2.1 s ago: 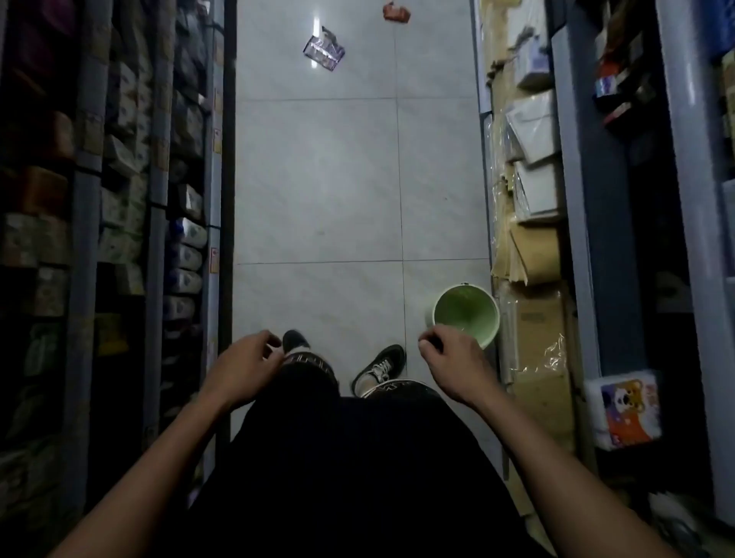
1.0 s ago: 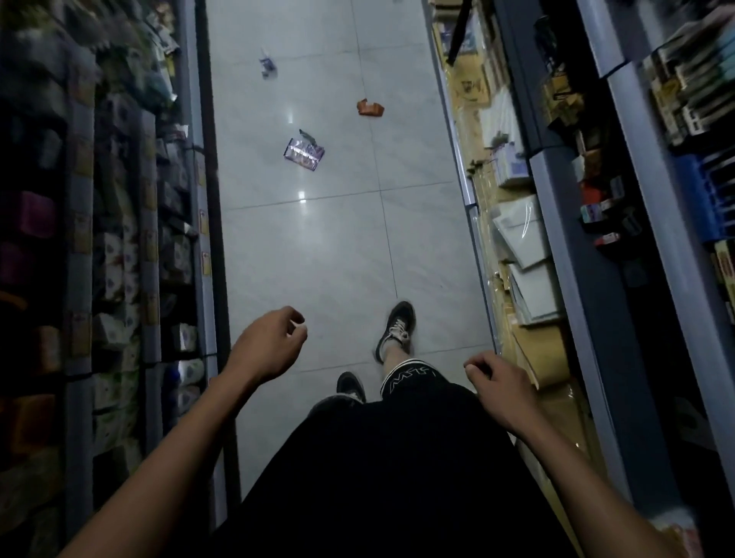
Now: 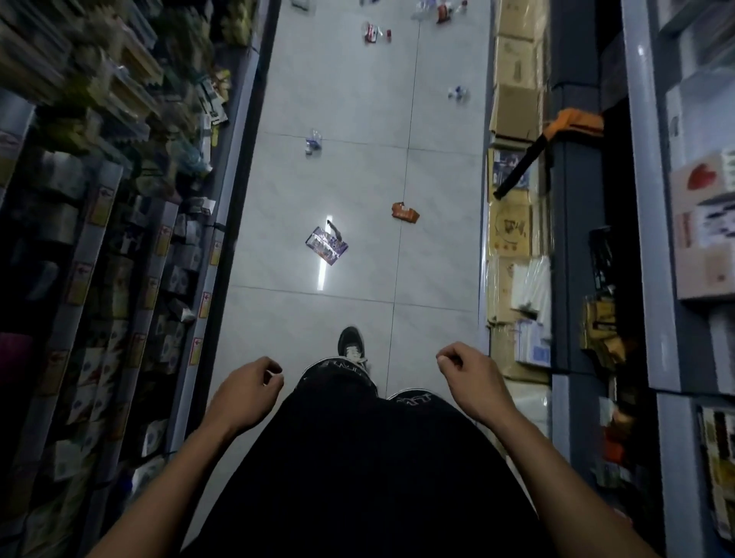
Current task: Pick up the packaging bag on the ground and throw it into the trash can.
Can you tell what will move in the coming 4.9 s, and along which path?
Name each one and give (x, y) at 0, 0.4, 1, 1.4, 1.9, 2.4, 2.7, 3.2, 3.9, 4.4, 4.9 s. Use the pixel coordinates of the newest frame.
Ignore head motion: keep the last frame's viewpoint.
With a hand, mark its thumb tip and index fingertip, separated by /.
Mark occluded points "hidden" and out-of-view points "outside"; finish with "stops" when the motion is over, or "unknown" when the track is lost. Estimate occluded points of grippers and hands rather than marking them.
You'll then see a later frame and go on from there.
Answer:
purple snack bag: (327, 243) (327, 243) (327, 243) (327, 243) (327, 243) (323, 235) (345, 224) (347, 175) (249, 199) (277, 192) (386, 206)
orange snack wrapper: (404, 212) (404, 212) (404, 212) (404, 212) (404, 212) (396, 215) (393, 210) (386, 164) (312, 102) (264, 90) (286, 133)
left hand: (282, 366)/(282, 363) (335, 237)/(335, 240) (379, 183)/(376, 188) (359, 167)/(356, 173) (359, 221)/(348, 221) (340, 242)/(326, 236) (346, 231)/(346, 230) (355, 173)/(345, 185) (263, 197)/(264, 210) (295, 181)/(295, 195) (393, 189)/(399, 205)
right hand: (443, 355)/(439, 359) (491, 275)/(488, 278) (488, 136)/(486, 143) (445, 148)/(443, 150) (403, 208)/(402, 196) (402, 227)/(395, 211) (399, 213)/(399, 209) (392, 164)/(396, 163) (321, 102)/(320, 96) (276, 83)/(264, 84) (298, 118)/(287, 125)

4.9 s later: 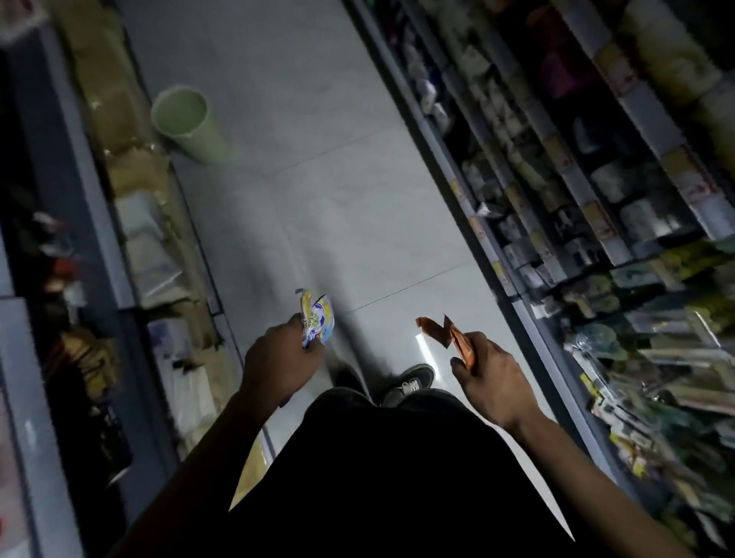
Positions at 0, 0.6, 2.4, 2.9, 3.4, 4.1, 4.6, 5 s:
purple snack bag: (316, 319) (277, 279) hidden hidden outside (172, 67) (182, 141) (195, 132)
orange snack wrapper: (456, 339) (433, 297) outside outside outside (138, 4) (171, 96) (147, 94)
left hand: (316, 337)/(306, 331) (277, 296)/(268, 294) unknown
right hand: (453, 361)/(461, 349) (437, 318)/(444, 307) outside outside outside (150, 15)/(157, 17) (184, 99)/(187, 99) (181, 74)/(183, 79)

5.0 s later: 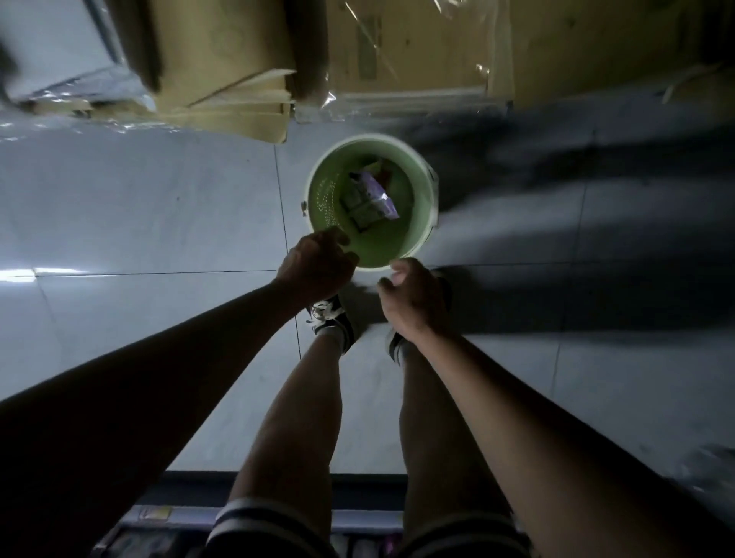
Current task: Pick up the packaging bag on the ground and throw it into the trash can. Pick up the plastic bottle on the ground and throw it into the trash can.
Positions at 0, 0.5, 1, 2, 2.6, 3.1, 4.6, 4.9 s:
left hand: (349, 253)/(348, 241) (311, 475)/(292, 424) outside outside outside outside outside outside
right hand: (380, 280)/(392, 266) (429, 455)/(427, 395) outside outside outside outside outside outside

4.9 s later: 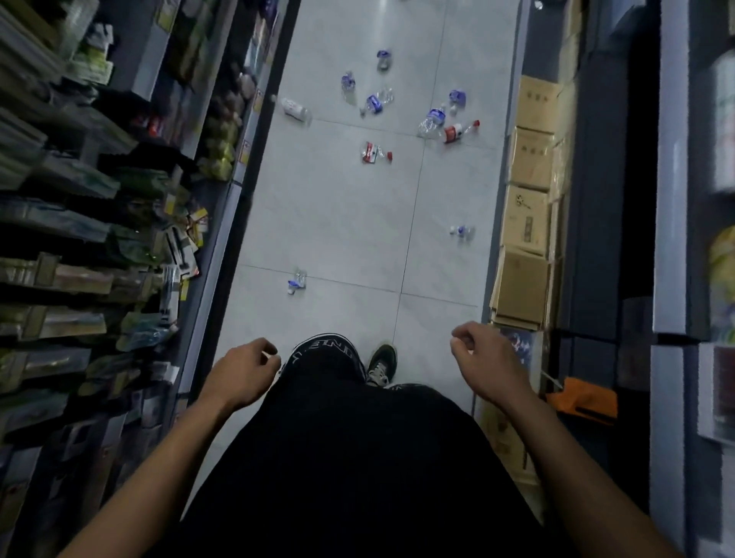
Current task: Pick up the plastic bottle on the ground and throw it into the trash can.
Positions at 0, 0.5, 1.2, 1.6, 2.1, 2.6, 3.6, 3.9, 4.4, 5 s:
crushed clear bottle with blue label and white cap: (462, 231) (462, 231) (462, 231) (462, 231) (425, 245) (351, 253) (327, 252) (291, 253) (233, 321) (144, 419)
crumpled clear bottle with blue label: (296, 282) (296, 282) (296, 282) (296, 282) (296, 282) (296, 282) (303, 279) (284, 311) (268, 390) (247, 471)
left hand: (278, 354)/(277, 352) (306, 242)/(306, 247) (423, 210)/(421, 212) (436, 236)/(434, 236) (407, 246)/(405, 247) (328, 266)/(321, 261) (308, 282)/(292, 285) (288, 307)/(274, 317) (279, 388)/(257, 410) (235, 462)/(242, 492)
right hand: (456, 332)/(454, 331) (455, 233)/(454, 236) (462, 218)/(460, 221) (459, 238)/(463, 220) (428, 245)/(431, 239) (350, 256)/(349, 247) (328, 258)/(319, 247) (295, 256)/(280, 248) (238, 322)/(213, 330) (142, 417)/(127, 438)

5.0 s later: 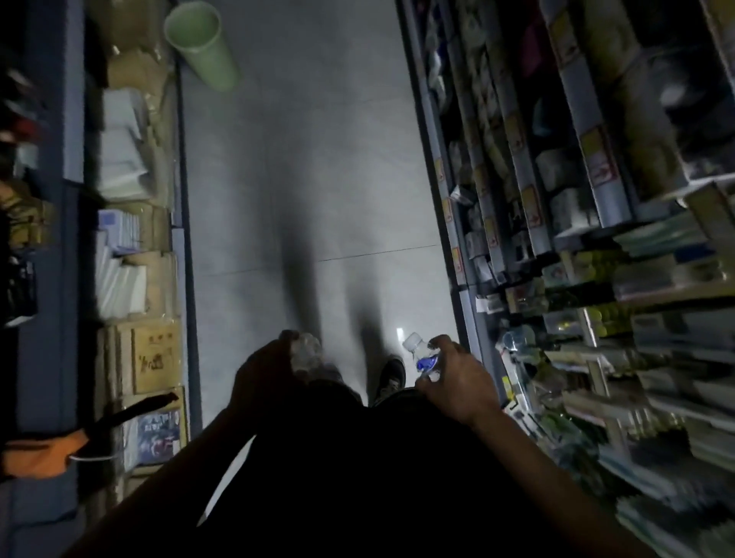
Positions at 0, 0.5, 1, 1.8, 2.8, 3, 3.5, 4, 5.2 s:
crushed clear bottle with blue label and white cap: (425, 358) (380, 190) (399, 115) outside outside outside outside outside hidden
crumpled clear bottle with blue label: (305, 352) (256, 294) (261, 147) (216, 30) outside outside outside (187, 29) hidden
left hand: (311, 369)/(302, 337) (255, 302)/(241, 275) (257, 126)/(249, 101) (208, 1)/outside outside outside outside outside/(178, 20) outside
right hand: (420, 370)/(430, 340) (379, 212)/(385, 185) (397, 130)/(401, 109) outside outside outside outside outside outside

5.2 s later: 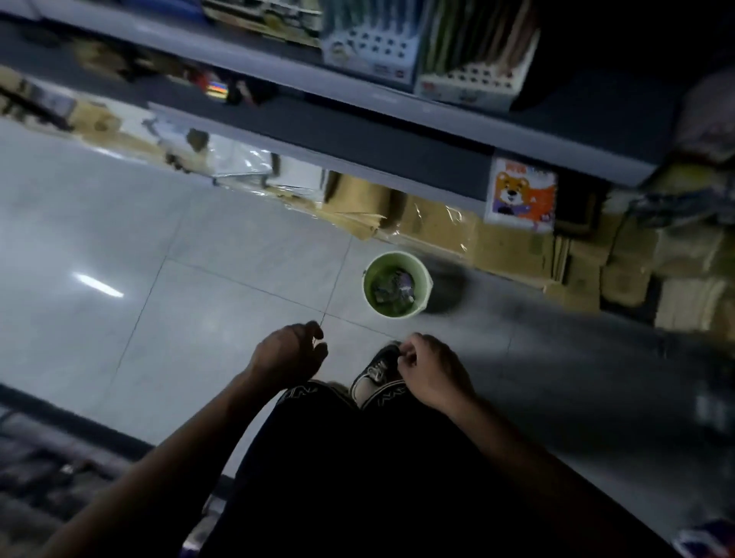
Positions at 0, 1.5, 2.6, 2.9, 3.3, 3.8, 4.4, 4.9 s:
left hand: (321, 348)/(316, 338) outside outside outside outside outside outside outside
right hand: (398, 360)/(401, 355) (178, 422)/(184, 409) outside outside outside outside outside outside

